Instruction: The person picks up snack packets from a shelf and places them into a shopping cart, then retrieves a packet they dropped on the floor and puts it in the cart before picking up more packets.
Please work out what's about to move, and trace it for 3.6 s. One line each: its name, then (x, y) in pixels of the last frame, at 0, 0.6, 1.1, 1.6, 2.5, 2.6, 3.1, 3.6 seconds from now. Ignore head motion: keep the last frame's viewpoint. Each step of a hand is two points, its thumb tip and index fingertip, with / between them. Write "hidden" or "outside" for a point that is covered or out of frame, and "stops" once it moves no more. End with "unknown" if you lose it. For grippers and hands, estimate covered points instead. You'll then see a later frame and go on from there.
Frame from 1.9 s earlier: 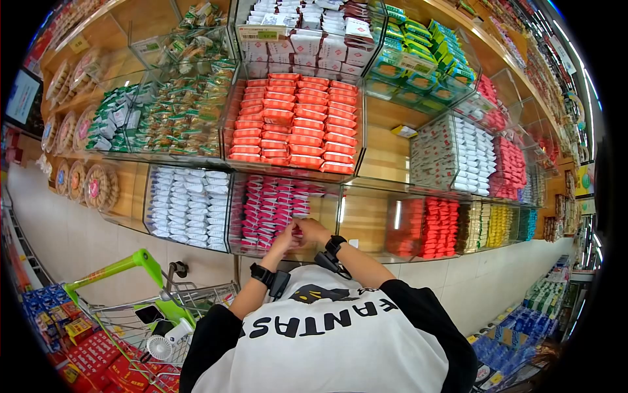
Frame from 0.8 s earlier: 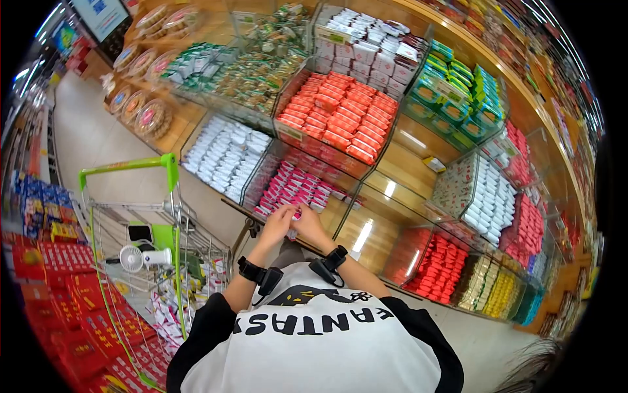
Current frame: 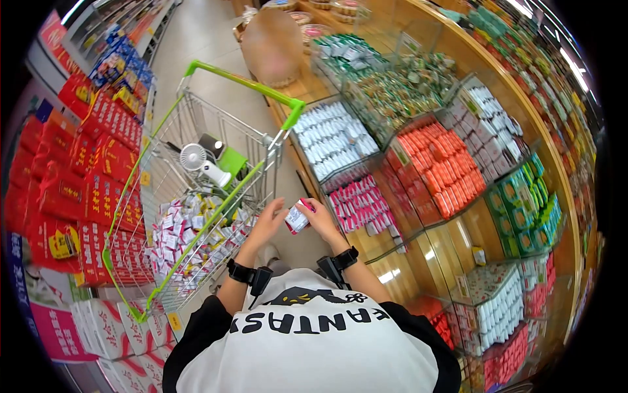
bunch of pink and white snack packets: (298, 216) (253, 208) (203, 206) (165, 226) (162, 242) (157, 239) hidden hidden
left hand: (285, 210)/(283, 198) (248, 213)/(248, 198) (201, 211)/(201, 198) (159, 219)/(157, 214) (155, 248)/(158, 248) (149, 246)/(152, 244) (125, 240)/(127, 234) (34, 283)/(31, 273)
right hand: (300, 202)/(300, 203) (248, 206)/(254, 194) (203, 209)/(211, 195) (169, 226)/(175, 221) (162, 234)/(165, 229) (158, 230)/(161, 225) (158, 224)/(157, 221) (158, 225)/(156, 224)

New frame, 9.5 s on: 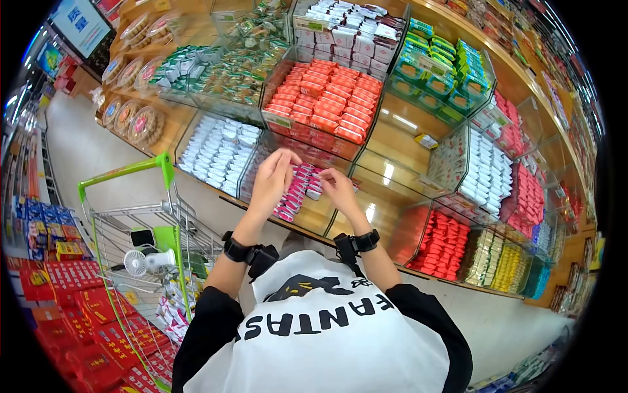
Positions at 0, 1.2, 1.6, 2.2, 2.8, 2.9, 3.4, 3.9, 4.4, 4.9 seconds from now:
left hand: (289, 152)/(301, 162) (303, 178)/(307, 184) (308, 181)/(313, 189) (314, 180)/(317, 188) (318, 180)/(321, 190) (318, 181)/(321, 190) (321, 187)/(321, 195) (324, 188)/(323, 197) (322, 192)/(320, 203) (312, 175)/(314, 197)
right hand: (322, 180)/(321, 174) (320, 169)/(319, 179) (326, 168)/(321, 181) (324, 171)/(319, 184) (323, 173)/(321, 185) (324, 179)/(322, 191) (319, 174)/(317, 189) (324, 183)/(319, 193) (321, 181)/(322, 184) (318, 180)/(316, 187)

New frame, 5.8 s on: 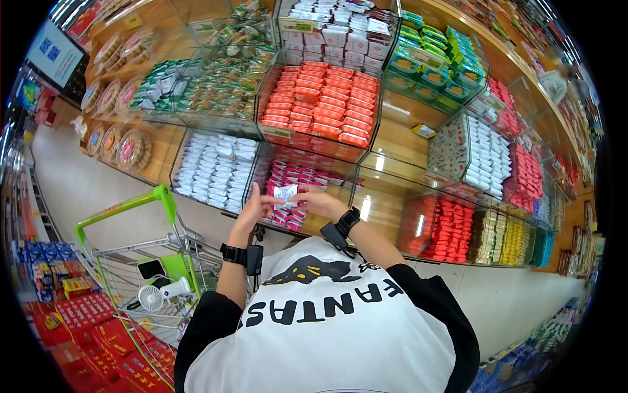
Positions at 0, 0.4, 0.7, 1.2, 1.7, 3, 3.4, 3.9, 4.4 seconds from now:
bunch of pink and white snack packets: (286, 196) (278, 192) (262, 226) (257, 267) (215, 302) (182, 373) (192, 379) (196, 366) (202, 362)
left hand: (255, 182)/(282, 202) (247, 203)/(271, 201) (230, 228)/(260, 216) (257, 270)/(254, 256) (216, 308)/(202, 293) (189, 375)/(178, 372) (196, 382)/(190, 382) (201, 373)/(202, 369) (207, 367)/(209, 363)
right hand: (292, 195)/(287, 190) (283, 198)/(283, 180) (278, 235)/(267, 221) (276, 273)/(269, 269) (225, 302)/(212, 287) (187, 369)/(173, 363) (192, 376)/(183, 370) (192, 366)/(188, 358) (197, 364)/(193, 355)

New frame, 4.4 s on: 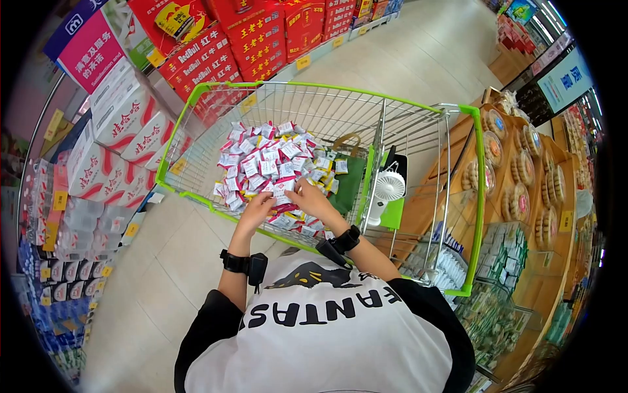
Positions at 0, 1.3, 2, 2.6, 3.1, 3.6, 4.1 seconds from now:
left hand: (274, 196)/(274, 193) (358, 182)/(359, 175) (401, 247)/(403, 235) (384, 320)/(386, 315) (374, 335)/(378, 332) (392, 358)/(397, 356) (385, 391)/(385, 389)
right hand: (286, 191)/(297, 187) (296, 206)/(293, 188) (277, 194)/(270, 191) (251, 224)/(262, 199) (345, 213)/(335, 211) (396, 269)/(384, 264) (411, 318)/(400, 312)

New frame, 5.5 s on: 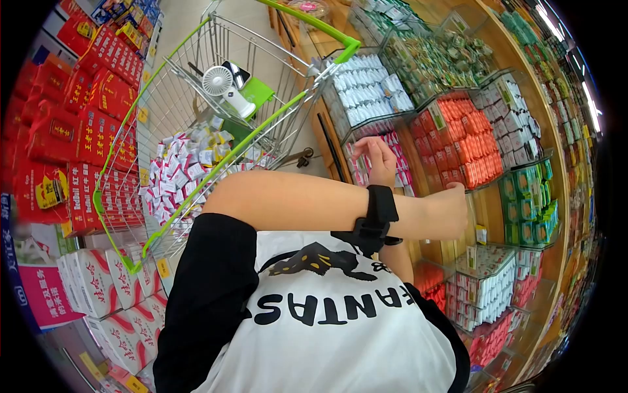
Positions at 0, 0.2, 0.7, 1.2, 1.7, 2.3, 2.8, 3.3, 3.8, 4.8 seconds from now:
left hand: (443, 219)/(437, 216) (457, 206)/(453, 202) (428, 169)/(429, 171) (430, 167)/(430, 169) (417, 165)/(415, 167) (401, 177)/(396, 181) (395, 182)/(397, 183) (399, 187)/(405, 177) (398, 188)/(401, 179) (388, 194)/(392, 187)
right hand: (372, 138)/(358, 142) (394, 153)/(385, 156) (436, 195)/(428, 192) (441, 180)/(435, 178) (422, 166)/(419, 167) (405, 170)/(403, 176) (389, 181)/(390, 180) (383, 186)/(393, 192) (399, 179)/(401, 186) (404, 183)/(404, 185)

